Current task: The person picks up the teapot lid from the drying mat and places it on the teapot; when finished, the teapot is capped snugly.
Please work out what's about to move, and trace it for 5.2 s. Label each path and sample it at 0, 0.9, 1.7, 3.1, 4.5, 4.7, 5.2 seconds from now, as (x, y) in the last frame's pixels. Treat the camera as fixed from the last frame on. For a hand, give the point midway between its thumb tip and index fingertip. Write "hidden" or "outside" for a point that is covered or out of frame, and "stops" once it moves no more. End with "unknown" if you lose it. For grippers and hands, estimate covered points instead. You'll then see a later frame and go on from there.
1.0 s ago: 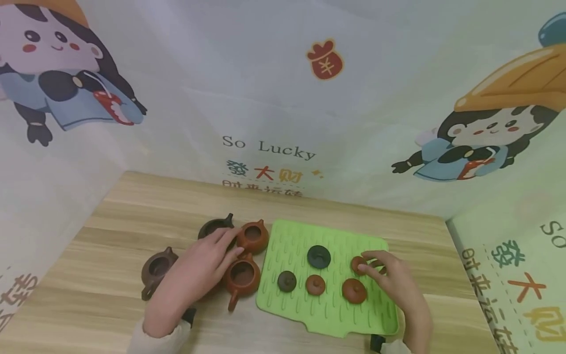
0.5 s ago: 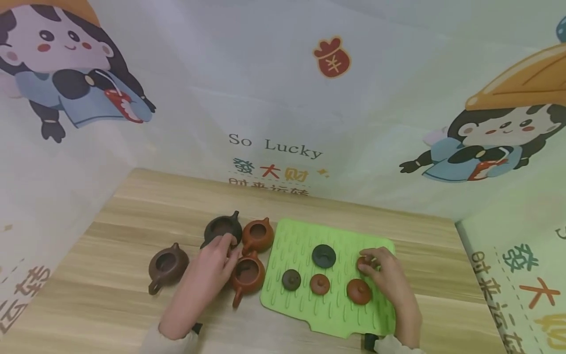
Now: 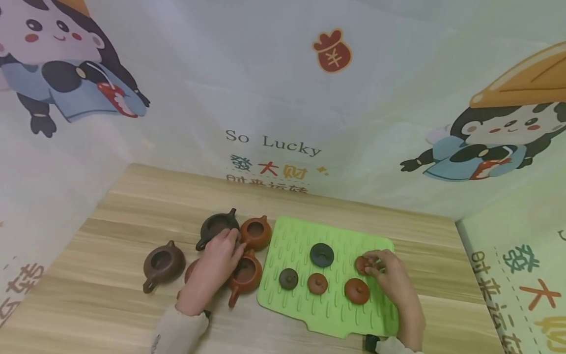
small red clay teapot lid: (363, 265) (363, 265) (365, 262) (284, 235) (255, 231) stops
right hand: (352, 258) (352, 260) (353, 259) (278, 231) (251, 225) (250, 225) (278, 220)

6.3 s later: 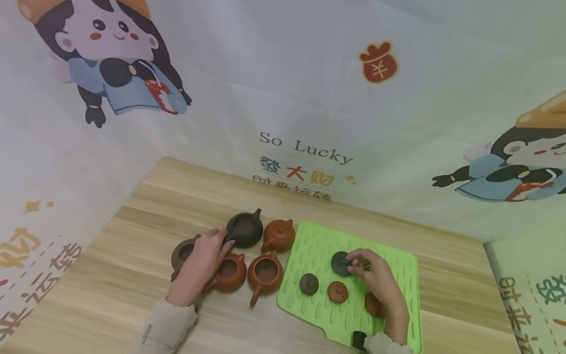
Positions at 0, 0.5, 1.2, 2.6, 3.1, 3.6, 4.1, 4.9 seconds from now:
black teapot lid: (342, 263) (342, 263) (308, 249) (243, 227) stops
left hand: (229, 237) (229, 237) (228, 237) (228, 238) (229, 237) (229, 238) (228, 238) (224, 224)
right hand: (335, 258) (332, 257) (301, 244) (245, 219) (240, 218) (241, 218) (241, 217) (307, 223)

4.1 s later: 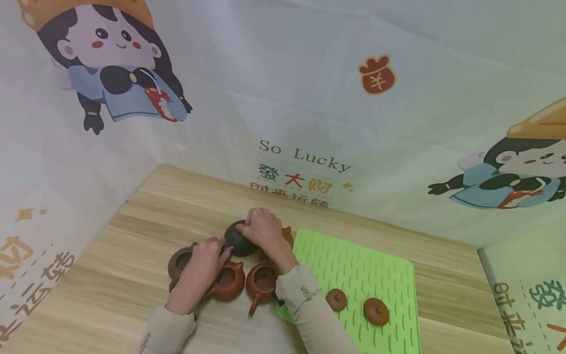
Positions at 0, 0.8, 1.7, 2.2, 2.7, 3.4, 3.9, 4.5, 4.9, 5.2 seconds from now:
large red clay teapot lid: (376, 312) (376, 312) (376, 312) (379, 311) (378, 312) (357, 304) (320, 296) (273, 285) (266, 282) (266, 281)
left hand: (226, 245) (222, 230) (251, 291) (256, 294) (250, 294) stops
right hand: (240, 224) (306, 230) (369, 292) (366, 295) (363, 300) (345, 293) (310, 287) (267, 276) (259, 273) (258, 271)

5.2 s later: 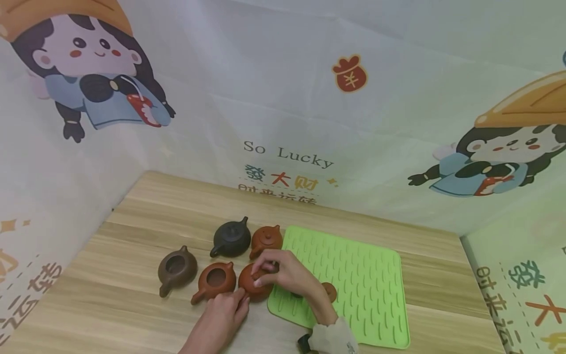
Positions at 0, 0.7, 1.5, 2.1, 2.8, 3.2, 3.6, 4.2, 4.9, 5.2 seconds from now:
small red clay teapot lid: (329, 291) (329, 291) (329, 291) (329, 291) (326, 290) (318, 288) (289, 283) (265, 282) (240, 277) (231, 276)
left hand: (243, 293) (244, 293) (245, 293) (202, 283) (205, 289) stops
right hand: (248, 270) (250, 269) (261, 262) (321, 283) (317, 281) (307, 279) (281, 275) (258, 273) (233, 268) (227, 267)

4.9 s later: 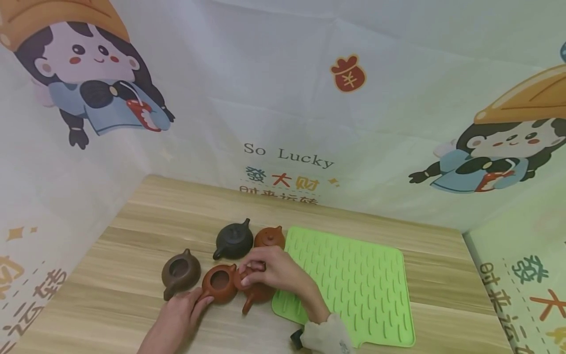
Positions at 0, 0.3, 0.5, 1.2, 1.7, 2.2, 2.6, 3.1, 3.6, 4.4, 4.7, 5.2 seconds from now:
small red clay teapot lid: (243, 279) (234, 278) (229, 278) (220, 279) stops
dark brown teapot lid: (303, 288) (303, 288) (303, 288) (303, 288) (303, 288) (303, 288) (303, 288) (302, 288) (301, 288) (297, 273) (281, 269) (229, 276)
left hand: (209, 292) (209, 292) (209, 292) (208, 292) (209, 292) (210, 292) (208, 291) (169, 276) (174, 287) stops
right hand: (237, 270) (230, 270) (226, 269) (216, 269) (217, 271) (216, 272) (226, 264) (293, 275) (293, 282) (289, 268) (274, 264) (225, 268)

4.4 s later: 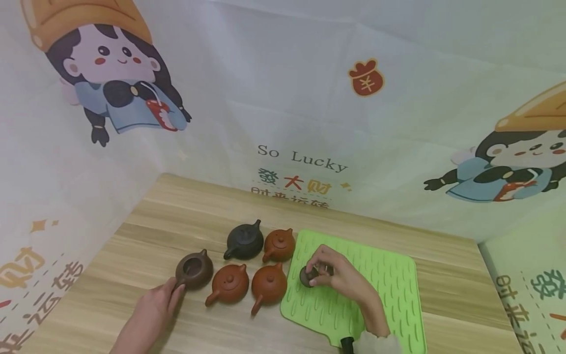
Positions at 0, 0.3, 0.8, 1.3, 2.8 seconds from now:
dark brown teapot lid: (309, 276) (292, 271) (241, 276) (226, 273) (192, 269)
right hand: (299, 271) (284, 265) (236, 267) (221, 265) (191, 259)

